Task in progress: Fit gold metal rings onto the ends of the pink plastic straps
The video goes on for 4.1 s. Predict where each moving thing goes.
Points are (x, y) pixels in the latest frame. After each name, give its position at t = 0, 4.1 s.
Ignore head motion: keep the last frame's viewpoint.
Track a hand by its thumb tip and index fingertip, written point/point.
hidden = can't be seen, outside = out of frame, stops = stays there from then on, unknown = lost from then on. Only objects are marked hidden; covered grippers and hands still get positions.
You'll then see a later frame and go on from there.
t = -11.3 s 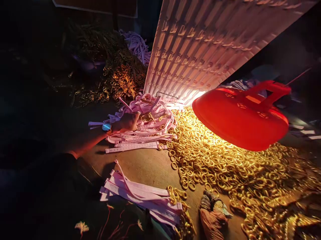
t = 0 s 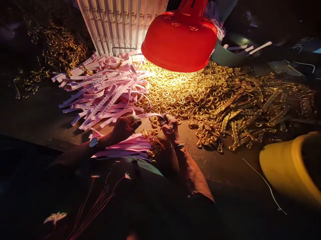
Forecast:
left hand: (140, 123)/(134, 127) (124, 115)/(124, 112)
right hand: (159, 118)/(160, 122) (191, 117)/(190, 117)

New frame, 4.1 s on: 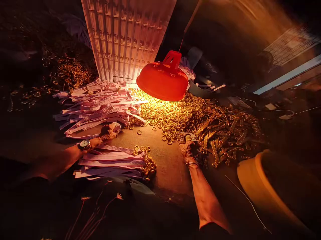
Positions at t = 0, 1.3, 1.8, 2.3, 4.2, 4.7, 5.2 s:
pink plastic strap: hidden (121, 139) (127, 137) (127, 144) (125, 144) (125, 147) (127, 141)
left hand: (119, 131)/(119, 128) (137, 132)/(136, 133) (142, 135)/(141, 133) (144, 135)/(143, 135) (142, 132)/(135, 136) (144, 136)/(138, 138) (148, 132)/(143, 133)

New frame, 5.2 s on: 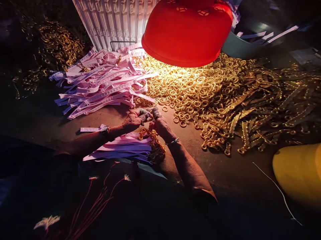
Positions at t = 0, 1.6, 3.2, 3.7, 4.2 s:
pink plastic strap: (131, 127) (135, 159) (137, 157) (134, 159) (133, 156)
gold metal ring: (150, 113) (148, 156) (147, 155) stops
left hand: (155, 115)/(149, 117) (149, 162)/(143, 163) (147, 159)/(135, 159) (147, 158)/(142, 157) (147, 165)/(141, 161)
right hand: (148, 114)/(147, 118) (140, 160)/(142, 160) (139, 160)/(145, 160) unknown

